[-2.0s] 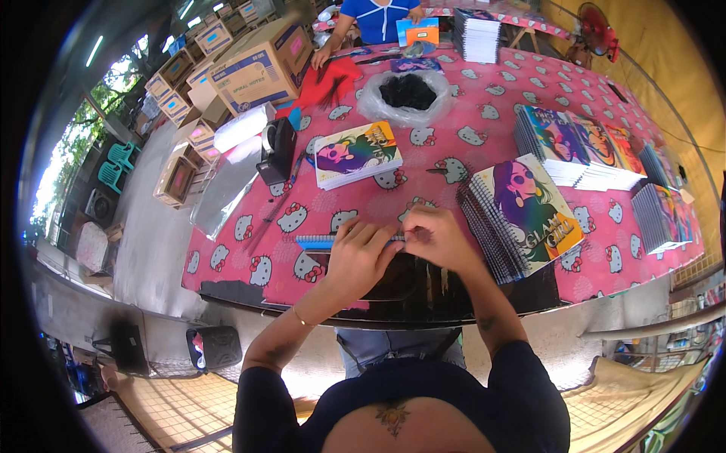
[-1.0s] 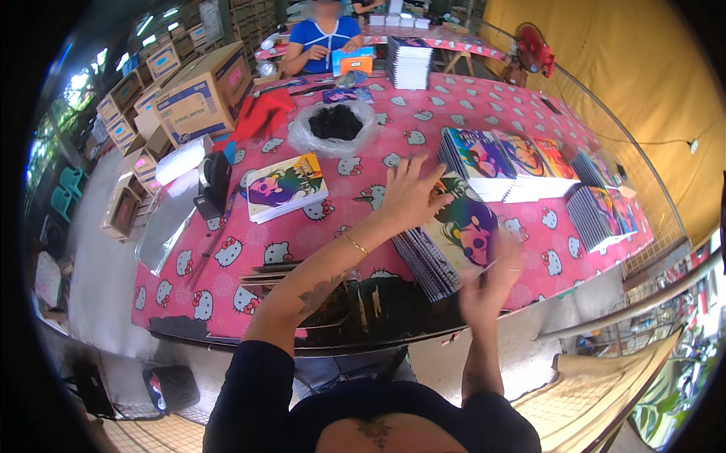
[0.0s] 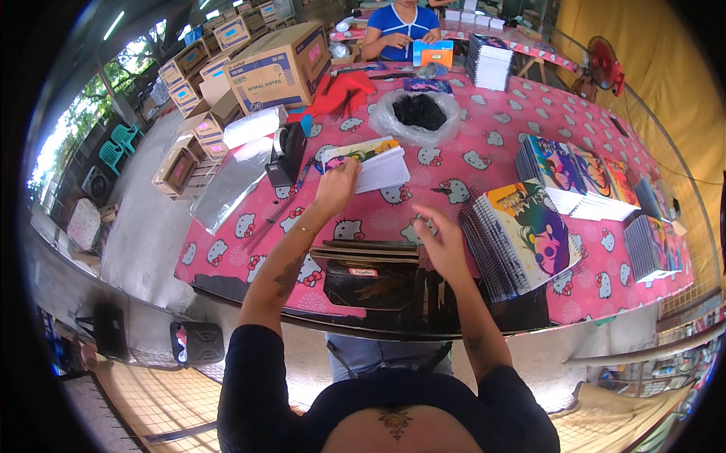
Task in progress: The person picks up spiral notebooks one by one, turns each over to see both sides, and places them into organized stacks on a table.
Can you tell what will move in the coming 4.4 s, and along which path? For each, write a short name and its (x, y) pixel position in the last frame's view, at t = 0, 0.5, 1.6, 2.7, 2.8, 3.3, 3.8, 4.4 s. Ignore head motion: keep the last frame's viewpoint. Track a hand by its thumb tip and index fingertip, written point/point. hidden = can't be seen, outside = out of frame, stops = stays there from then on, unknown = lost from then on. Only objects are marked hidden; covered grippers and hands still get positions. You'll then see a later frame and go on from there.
illustrated notebook with blue back: (363, 155) (367, 142) (365, 254) (387, 252) (388, 252) (391, 253) stops
black spiral coil: hidden hidden hidden (304, 265) (306, 263) (308, 256) (308, 251) (331, 246)
left hand: (359, 171)/(355, 169) (354, 154)/(350, 151) (310, 256)/(311, 233) (328, 260)/(324, 250) (328, 258)/(323, 248) (350, 254)/(337, 220) (372, 282)/(344, 243) (368, 243)/(342, 199)
right hand: (414, 227)/(414, 208) (406, 179)/(418, 162) (397, 263)/(409, 233) (347, 250)/(346, 242) (347, 251)/(345, 243) (364, 250)/(361, 243) (383, 251)/(374, 238) (388, 256)/(378, 243)

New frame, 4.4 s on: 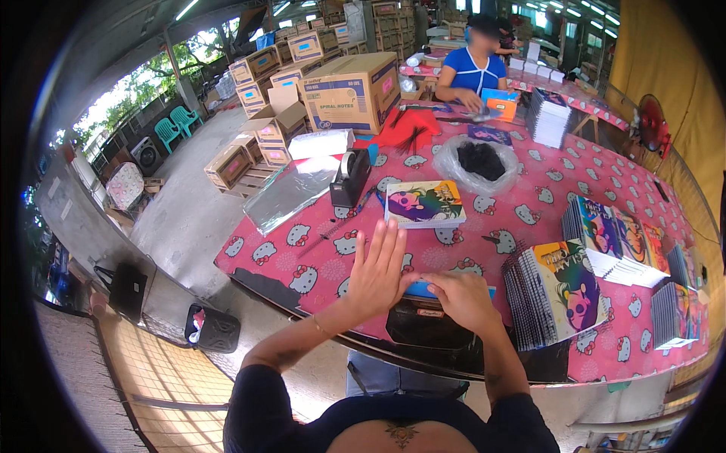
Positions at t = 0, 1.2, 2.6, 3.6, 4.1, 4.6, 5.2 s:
illustrated notebook with blue back: (437, 291) (419, 288) (409, 284) (567, 284) stops
illustrated notebook with blue back: (424, 202) (424, 202) (424, 202) (425, 198) (420, 197) (452, 263) (454, 274)
black spiral coil: (380, 273) (396, 281) (401, 277) hidden hidden hidden hidden
left hand: (414, 277)/(400, 231) (433, 312)/(437, 266) (437, 298)/(446, 285) (422, 222)/(427, 207) (415, 221)/(417, 214) (439, 236)/(438, 227) (426, 259)/(427, 249)
right hand: (431, 291)/(425, 278) (453, 301)/(456, 287) (448, 291)/(459, 288) (621, 346)/(629, 335) (476, 302)/(472, 294) (474, 286)/(483, 268) (459, 297)/(465, 288)

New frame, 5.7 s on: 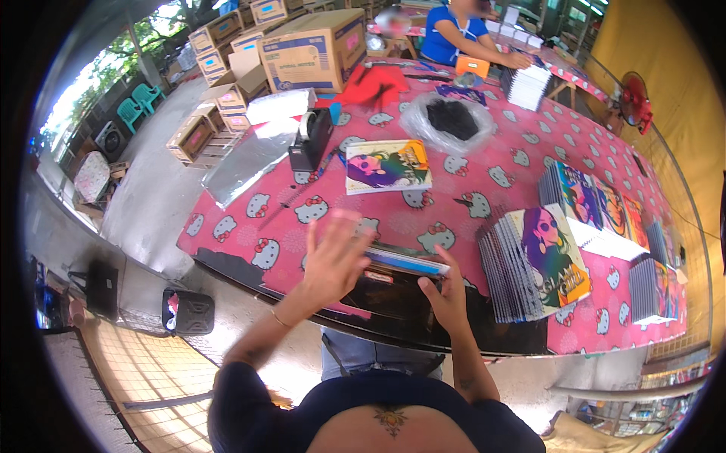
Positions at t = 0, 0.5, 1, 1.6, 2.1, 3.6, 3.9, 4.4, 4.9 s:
illustrated notebook with blue back: (395, 262) (398, 253) (402, 250) (404, 251) (405, 249) (403, 257) (397, 259) (389, 257) (379, 256)
black spiral coil: hidden (299, 182) (306, 247) (310, 245) (326, 242) (362, 247) (355, 247) (353, 249) (382, 250)
left hand: (370, 263)/(372, 234) (309, 191)/(310, 176) (329, 249)/(329, 244) (344, 250)/(343, 233) (372, 263)/(346, 221) (400, 278)/(397, 231) (401, 263)/(398, 213) (415, 278)/(414, 228) (428, 301)/(427, 251)
right hand: (418, 280)/(435, 247) (441, 262)/(470, 232) (356, 246)/(355, 238) (358, 250)/(357, 242) (377, 248)/(370, 237) (425, 262)/(438, 241) (422, 264)/(433, 247) (425, 269)/(423, 261) (423, 276)/(417, 264)

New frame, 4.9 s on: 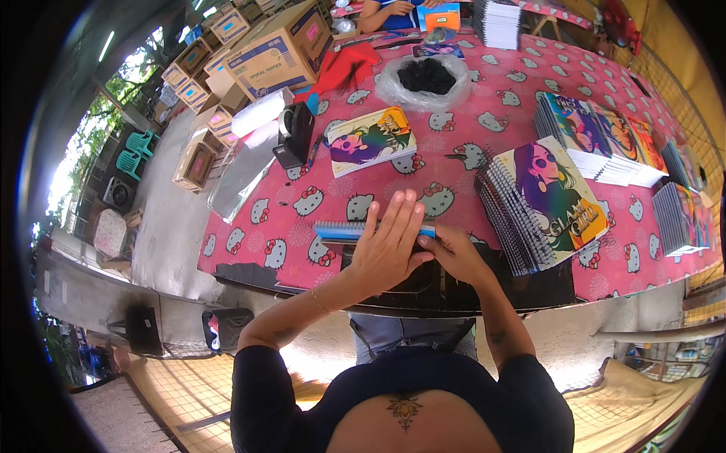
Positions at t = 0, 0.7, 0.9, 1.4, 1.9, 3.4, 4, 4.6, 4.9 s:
illustrated notebook with blue back: (374, 232) (367, 235) (371, 235) (370, 233) (370, 234) (555, 194) stops
black slotted notebook holder: (383, 266) (383, 266) (383, 266) (383, 266) (383, 266) (383, 266) (376, 240) (373, 234) (377, 240)
bunch of black spiral coils: hidden hidden hidden hidden hidden hidden (344, 79) (342, 83) (307, 91)
black spiral coil: (372, 225) (356, 231) (357, 228) (367, 225) (368, 227) hidden hidden hidden hidden
left hand: (432, 267)/(418, 216) (418, 256)/(404, 223) (409, 247)/(403, 215) (408, 234)/(407, 220) (410, 235)/(407, 224) (534, 143)/(524, 110) (352, 99)/(344, 95) (343, 100)/(342, 99) (307, 92)/(307, 91)
right hand: (421, 243)/(413, 231) (415, 249)/(408, 233) (422, 243)/(419, 230) (426, 238)/(423, 225) (428, 234)/(430, 230) (537, 240)/(549, 219) (416, 271)/(411, 256) (415, 271)/(409, 257) (418, 266)/(413, 251)

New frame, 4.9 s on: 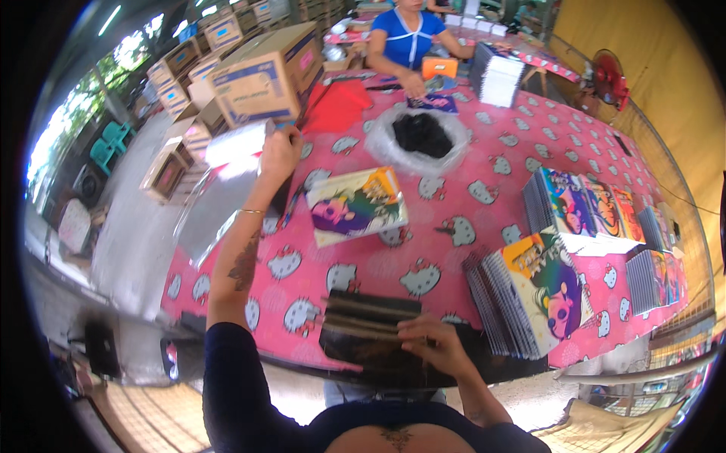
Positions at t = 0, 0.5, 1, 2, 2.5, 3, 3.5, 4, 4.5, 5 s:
illustrated notebook with blue back: (356, 204) (356, 204) (356, 204) (428, 304) (382, 312) (396, 300) stops
black slotted notebook holder: (369, 330) (367, 351) (373, 351) (367, 390) stops
bunch of black spiral coils: (295, 134) (239, 251) (264, 257) (259, 290) (259, 290) (259, 290) (259, 290) (259, 290) (267, 261) (247, 269)
black spiral coil: hidden hidden hidden hidden hidden (268, 235) (299, 319) (299, 325) hidden hidden
left hand: (294, 135)/(294, 134) (234, 263)/(227, 263) (299, 262)/(283, 240) (392, 315)/(406, 299) (333, 321)/(315, 293) (281, 235)/(275, 227) (321, 317)/(318, 302) (316, 317)/(319, 309) (273, 258)/(260, 233) (260, 271)/(258, 253)
right hand: (404, 347)/(400, 334) (409, 341)/(406, 328) (415, 346)/(413, 332) (440, 328)/(445, 311) (407, 336)/(425, 302) (423, 319)/(433, 290) (344, 320)/(341, 309) stops

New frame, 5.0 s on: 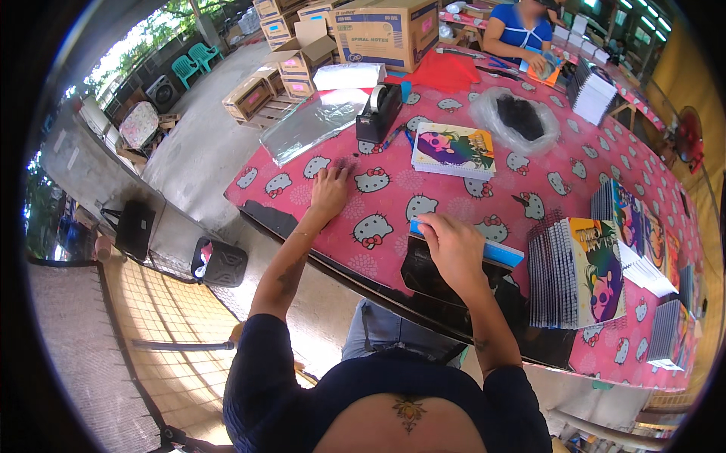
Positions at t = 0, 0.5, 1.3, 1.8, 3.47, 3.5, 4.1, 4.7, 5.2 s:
illustrated notebook with blue back: (466, 241) (467, 233) (469, 236) (467, 236) (466, 238) (466, 238) (472, 250) (482, 260) (486, 262)
bunch of black spiral coils: (338, 172) (362, 180) stops
black spiral coil: hidden (361, 165) (384, 210) (385, 204) (390, 207) (388, 208) (387, 224) (408, 259) (410, 239)
left hand: (342, 185)/(347, 168) (371, 174)/(372, 160) (411, 216)/(405, 209) (417, 224)/(420, 203) (417, 214)/(408, 209) (416, 214)/(406, 209) (416, 220)/(406, 232) (410, 277)/(419, 266) (418, 209)/(417, 192)
right hand: (422, 227)/(423, 220) (426, 215)/(427, 207) (428, 220)/(432, 212) (443, 223)/(444, 218) (443, 226)/(444, 220) (443, 225)/(444, 220) (446, 239)/(449, 232) (458, 249)/(460, 238) (463, 249)/(465, 240)

